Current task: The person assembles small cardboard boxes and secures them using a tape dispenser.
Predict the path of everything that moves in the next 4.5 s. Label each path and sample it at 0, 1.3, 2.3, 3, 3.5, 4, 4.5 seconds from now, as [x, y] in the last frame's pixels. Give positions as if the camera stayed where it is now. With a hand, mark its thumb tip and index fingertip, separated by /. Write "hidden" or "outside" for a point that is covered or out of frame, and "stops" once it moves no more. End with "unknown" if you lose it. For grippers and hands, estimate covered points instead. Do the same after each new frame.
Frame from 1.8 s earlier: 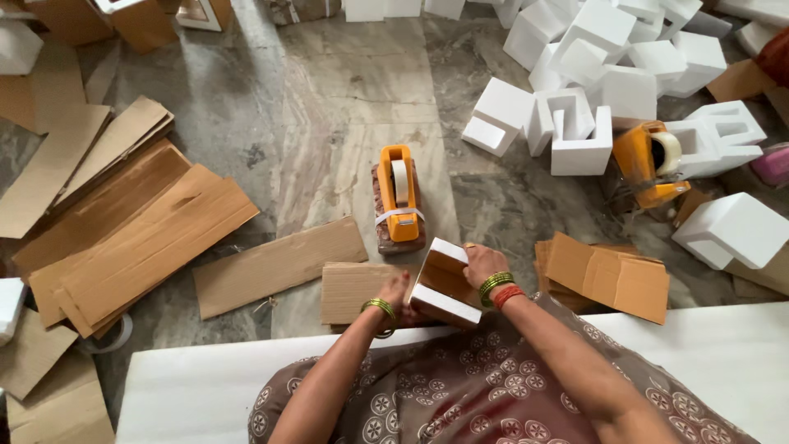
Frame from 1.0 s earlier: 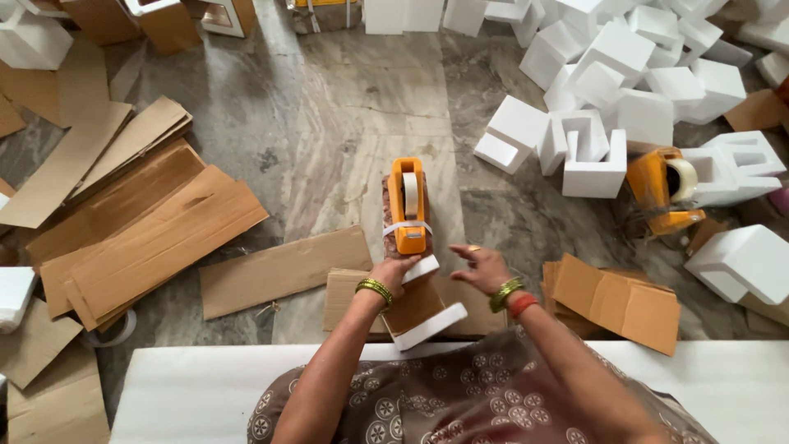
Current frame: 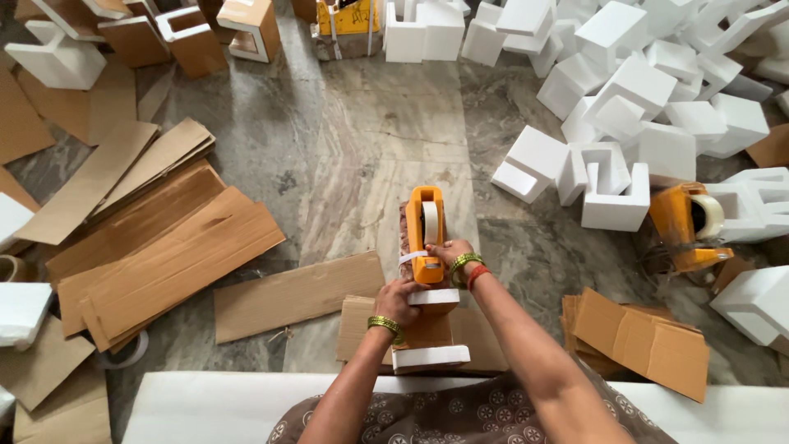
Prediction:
cardboard-lined white foam box: [429, 331] [429, 330] [435, 344] [450, 335] stops
left hand: [415, 307]/[425, 288] [410, 310]/[429, 290] [413, 320]/[431, 301] [429, 312]/[434, 292] [432, 314]/[436, 293] [438, 322]/[435, 295] [433, 313]/[430, 294]
right hand: [427, 248]/[431, 255] [443, 311]/[455, 300] [433, 301]/[446, 301] [426, 244]/[435, 254] [451, 332]/[450, 334] [441, 331]/[443, 329] [450, 299]/[457, 299]

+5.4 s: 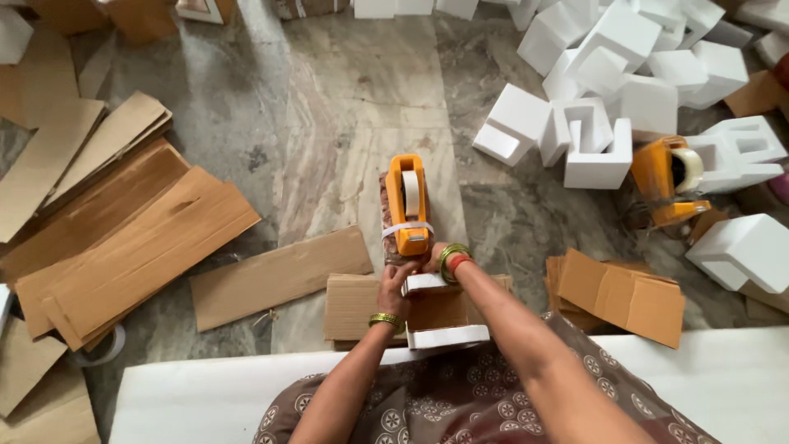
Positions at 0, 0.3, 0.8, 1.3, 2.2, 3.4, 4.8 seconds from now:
right hand: [418, 275]/[428, 266] [459, 288]/[455, 287] [452, 300]/[449, 300] [468, 306]/[448, 274] [431, 227]/[432, 223] [437, 304]/[436, 300] [417, 245]/[426, 255]

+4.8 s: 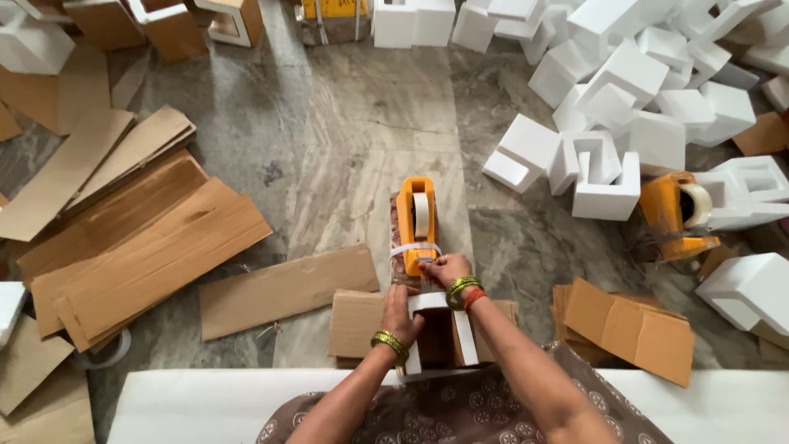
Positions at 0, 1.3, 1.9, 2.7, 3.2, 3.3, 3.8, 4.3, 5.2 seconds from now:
cardboard-lined white foam box: [439, 331] [489, 407] [484, 172] hidden hidden hidden hidden hidden hidden
white U-shaped foam block: [521, 153] [521, 153] [521, 153] [521, 153] [521, 153] [521, 153] [478, 182] [516, 233] [492, 305]
long tan cardboard strip: [288, 291] [288, 291] [288, 291] [298, 285] [307, 299] [305, 289] [307, 276] [311, 278] [311, 286]
left hand: [418, 314]/[414, 292] [351, 264]/[346, 255] [318, 262]/[305, 250] [295, 286]/[295, 256] [288, 273]/[291, 274] [286, 277]/[291, 274] [309, 284]/[284, 260] [315, 279]/[292, 257] [356, 311]/[345, 304]
right hand: [421, 265]/[430, 276] [451, 290]/[440, 259] [396, 218]/[392, 202] [392, 207]/[393, 199] [434, 206]/[437, 200] [465, 215]/[468, 209] [487, 179]/[508, 153] [498, 237]/[519, 232] [457, 315]/[469, 301]

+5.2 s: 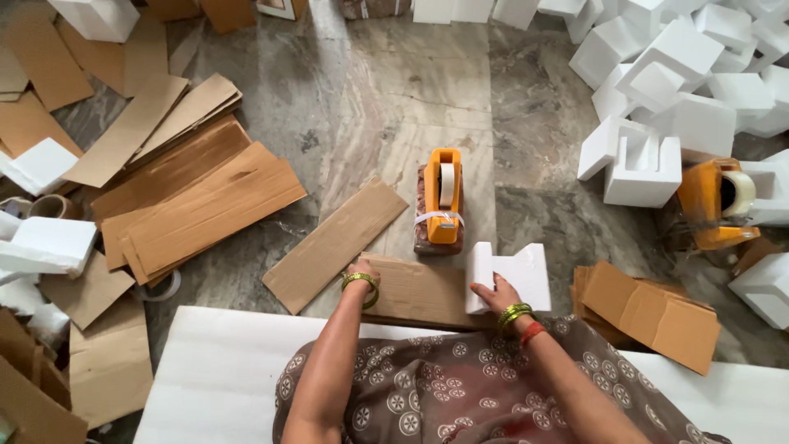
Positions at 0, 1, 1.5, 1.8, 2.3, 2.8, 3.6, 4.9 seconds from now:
white U-shaped foam block: [508, 279] [445, 290] [440, 285] stops
left hand: [376, 274]/[367, 267] [425, 272]/[419, 257] [427, 277]/[405, 246] [427, 276]/[405, 246] [427, 272]/[403, 243] [430, 272]/[407, 242] [440, 271]/[438, 246] [443, 325]/[446, 248]
right hand: [472, 284]/[485, 273] [413, 299]/[428, 280] [473, 282]/[467, 281] [516, 293]/[521, 290] [509, 293]/[525, 287] [485, 277]/[494, 269] [468, 314]/[475, 297] [573, 328]/[554, 293]

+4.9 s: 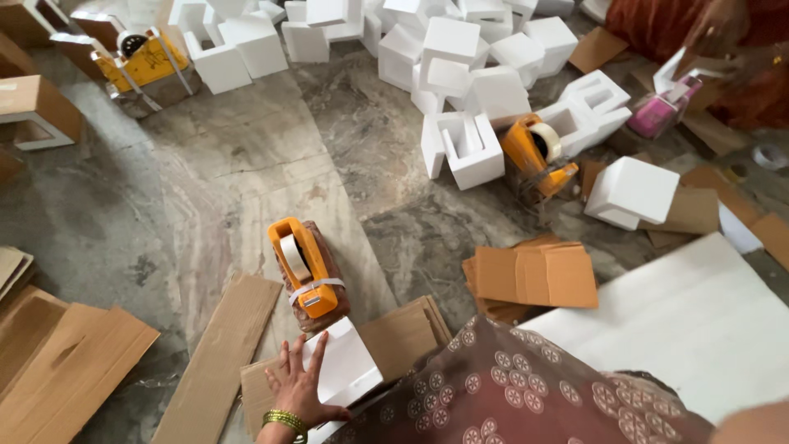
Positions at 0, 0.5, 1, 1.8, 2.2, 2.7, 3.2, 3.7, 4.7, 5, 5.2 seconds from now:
white U-shaped foam block: [338, 364] [342, 363] [342, 362] [337, 366] [343, 388] [330, 400] [357, 382] [357, 368] [351, 364] stops
creased brown cardboard liner: [536, 275] [539, 276] [533, 276] [472, 251] [359, 347] [364, 341] [358, 351] [360, 361] [355, 357] stops
left hand: [350, 421]/[323, 333] [348, 423]/[324, 336] [349, 423]/[324, 334] [345, 420]/[319, 331] [355, 408]/[330, 339] [322, 374]/[311, 330] [307, 363]/[313, 344] [325, 352]/[314, 350] [322, 348]/[323, 329] [323, 350]/[325, 329] [333, 354]/[321, 333]
right hand: [467, 363]/[441, 329] [523, 306]/[512, 251] [523, 311]/[515, 253] [463, 280]/[474, 209] [351, 351]/[368, 300] [369, 339]/[374, 332] [374, 320]/[366, 338] [371, 348]/[381, 337] [379, 309]/[374, 298] [353, 337]/[348, 313] [351, 335]/[347, 320]

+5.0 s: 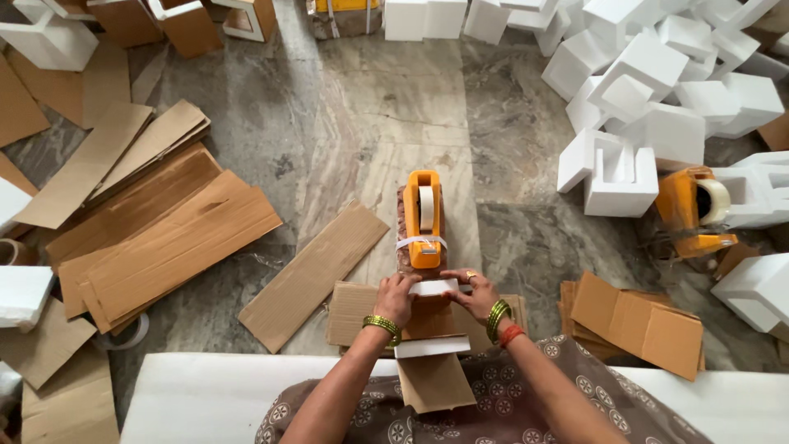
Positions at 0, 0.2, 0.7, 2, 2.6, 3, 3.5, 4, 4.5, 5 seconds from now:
white U-shaped foam block: [432, 319] [430, 320] [424, 318] [422, 316] [423, 316] [421, 320] [420, 325] [429, 327] [448, 324] [452, 322]
creased brown cardboard liner: [432, 317] [430, 316] [422, 317] [422, 313] [424, 314] [421, 317] [421, 321] [429, 325] [448, 323] [450, 321]
left hand: [410, 294]/[419, 277] [419, 301]/[416, 279] [407, 298]/[414, 279] [404, 292]/[419, 275] [400, 291]/[420, 276] [396, 295]/[420, 279] [400, 299]/[420, 282] [409, 304]/[408, 285] [428, 303]/[433, 283] [425, 300]/[434, 281]
right hand: [445, 293]/[447, 271] [443, 291]/[443, 277] [438, 290]/[437, 269] [441, 293]/[440, 296] [435, 297]/[441, 292] [451, 284]/[453, 279] [431, 260]/[428, 265] [435, 288]/[432, 290] [426, 240]/[434, 250] [442, 317]/[444, 324]

